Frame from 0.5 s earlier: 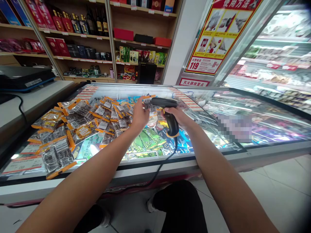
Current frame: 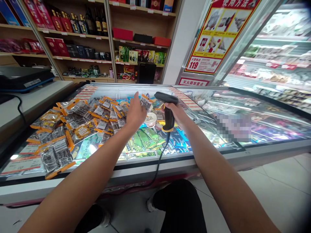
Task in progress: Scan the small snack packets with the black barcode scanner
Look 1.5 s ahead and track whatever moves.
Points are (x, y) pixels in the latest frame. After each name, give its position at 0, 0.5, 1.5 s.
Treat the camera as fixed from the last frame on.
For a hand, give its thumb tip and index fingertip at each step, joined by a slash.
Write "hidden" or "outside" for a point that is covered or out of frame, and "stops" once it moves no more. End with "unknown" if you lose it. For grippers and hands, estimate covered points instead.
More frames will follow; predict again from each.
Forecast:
small orange-edged snack packet: (145, 102) (131, 111) (131, 111)
small orange-edged snack packet: (160, 118) (159, 120) (153, 111)
left hand: (141, 107)/(140, 93) (154, 118)/(155, 113) (146, 110)/(151, 109)
right hand: (164, 103)/(163, 108) (161, 106)/(160, 109) (162, 109)/(162, 115)

